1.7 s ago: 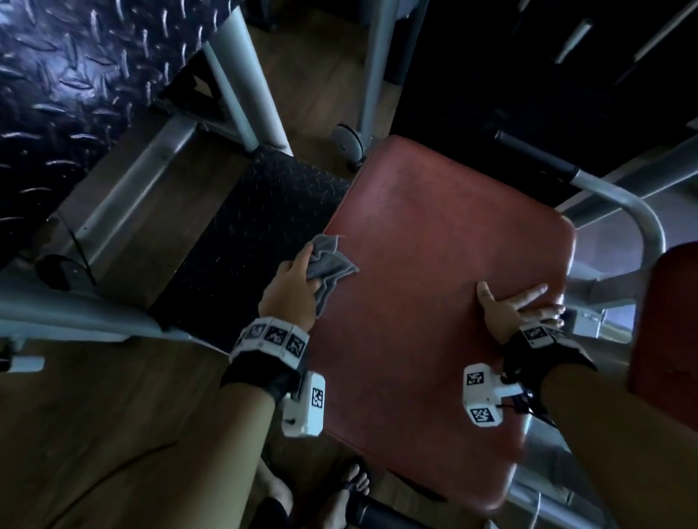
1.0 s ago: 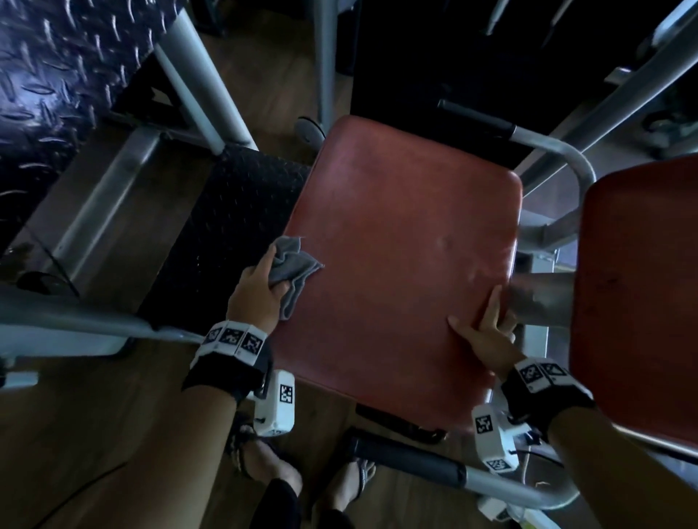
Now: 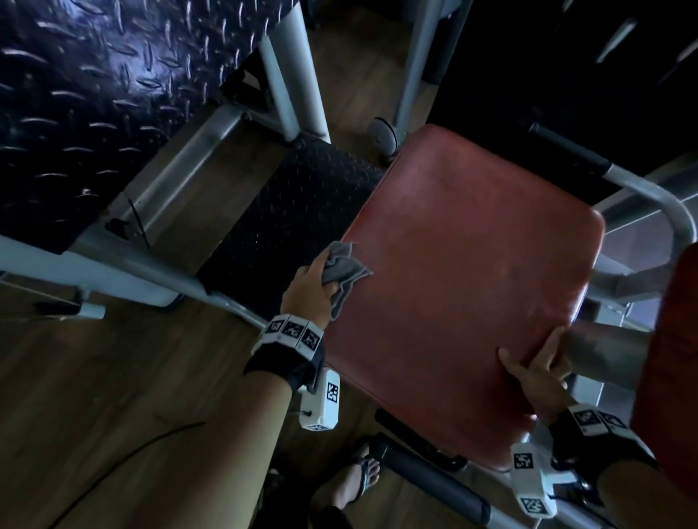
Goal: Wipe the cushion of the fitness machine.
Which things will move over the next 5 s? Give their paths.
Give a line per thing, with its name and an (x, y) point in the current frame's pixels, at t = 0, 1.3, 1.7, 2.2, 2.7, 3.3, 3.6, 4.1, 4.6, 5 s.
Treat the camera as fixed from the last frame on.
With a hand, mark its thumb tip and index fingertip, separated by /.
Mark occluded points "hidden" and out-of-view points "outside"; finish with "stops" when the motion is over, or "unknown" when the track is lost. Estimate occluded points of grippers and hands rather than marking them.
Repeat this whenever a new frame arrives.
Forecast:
gray cleaning cloth: (344, 273) (331, 280) (331, 281) (323, 291) (330, 334) (343, 348) (316, 327) (326, 339) (339, 349) (338, 349)
left hand: (330, 281)/(323, 247) (321, 290)/(314, 261) (326, 295)/(316, 265) (326, 307)/(298, 283) (351, 351)/(289, 349) (361, 360)/(298, 354) (344, 338)/(287, 326) (350, 350)/(293, 339) (361, 357)/(298, 346) (361, 357)/(299, 348)

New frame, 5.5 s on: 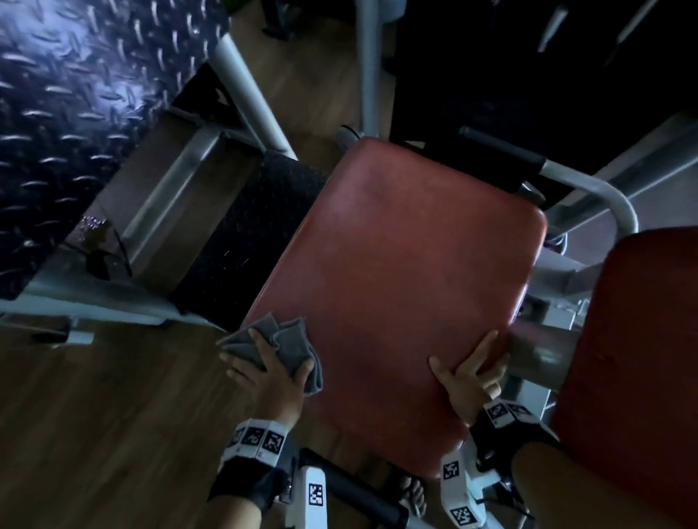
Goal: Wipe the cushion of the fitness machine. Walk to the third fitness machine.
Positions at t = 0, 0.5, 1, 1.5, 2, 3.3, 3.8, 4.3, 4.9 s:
gray cleaning cloth: (278, 349) (288, 314) (287, 312) (300, 318) (312, 341) (432, 433) (447, 463) hidden hidden
left hand: (314, 342)/(254, 327) (321, 342)/(295, 281) (316, 344)/(304, 286) (323, 360)/(325, 298) (263, 323)/(261, 286) (253, 343)/(253, 311) (257, 346)/(254, 313) unknown
right hand: (429, 355)/(496, 329) (431, 356)/(498, 330) (430, 356)/(495, 331) (430, 404)/(479, 372) (336, 359)/(354, 314) (419, 430)/(485, 431) (448, 458)/(457, 462) unknown

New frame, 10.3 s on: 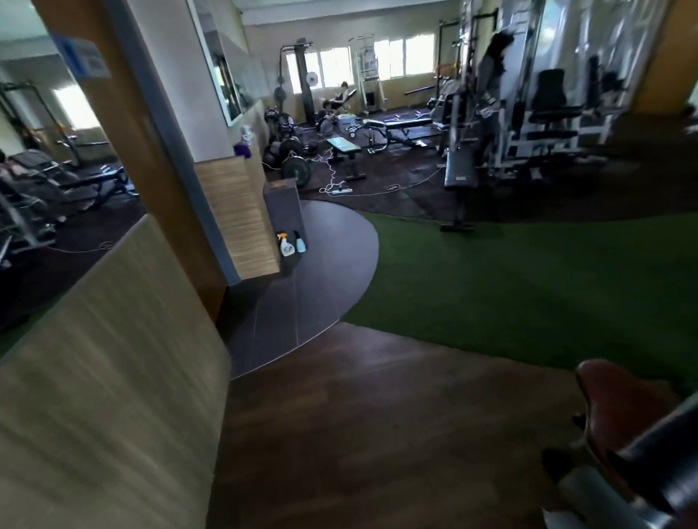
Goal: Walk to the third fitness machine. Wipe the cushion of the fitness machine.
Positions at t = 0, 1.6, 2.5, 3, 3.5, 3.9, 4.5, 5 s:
gray cleaning cloth: hidden hidden hidden hidden hidden (611, 445) (623, 445) (643, 461)

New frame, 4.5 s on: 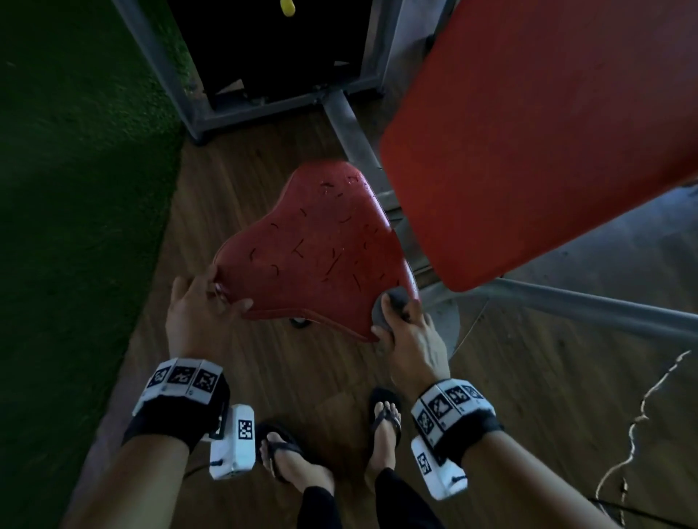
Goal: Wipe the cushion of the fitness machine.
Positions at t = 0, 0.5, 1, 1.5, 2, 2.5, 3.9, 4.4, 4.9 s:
gray cleaning cloth: (390, 310) (407, 292) (404, 299) (390, 296) (377, 308) (362, 292) (346, 258) (344, 269) (376, 265)
right hand: (377, 325)/(386, 296) (396, 304)/(402, 278) (392, 318)/(398, 288) (379, 315)/(382, 286) (364, 331)/(365, 307) (350, 316)/(354, 284) (334, 262)/(339, 236) (321, 292)/(324, 259) (356, 279)/(359, 253)

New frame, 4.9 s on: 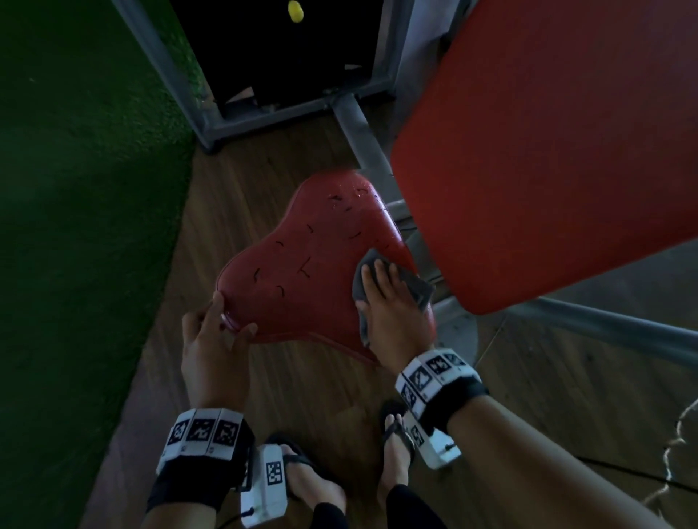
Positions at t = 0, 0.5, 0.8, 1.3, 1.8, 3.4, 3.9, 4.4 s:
gray cleaning cloth: (386, 284) (386, 261) (386, 252) (414, 315) (417, 304) (358, 201) (366, 206) (364, 208)
right hand: (365, 299)/(368, 270) (366, 269)/(376, 235) (370, 258)/(385, 226) (412, 298)/(430, 272) (414, 285)/(427, 262) (327, 207)/(324, 199) (361, 186)/(362, 172) (363, 190)/(363, 173)

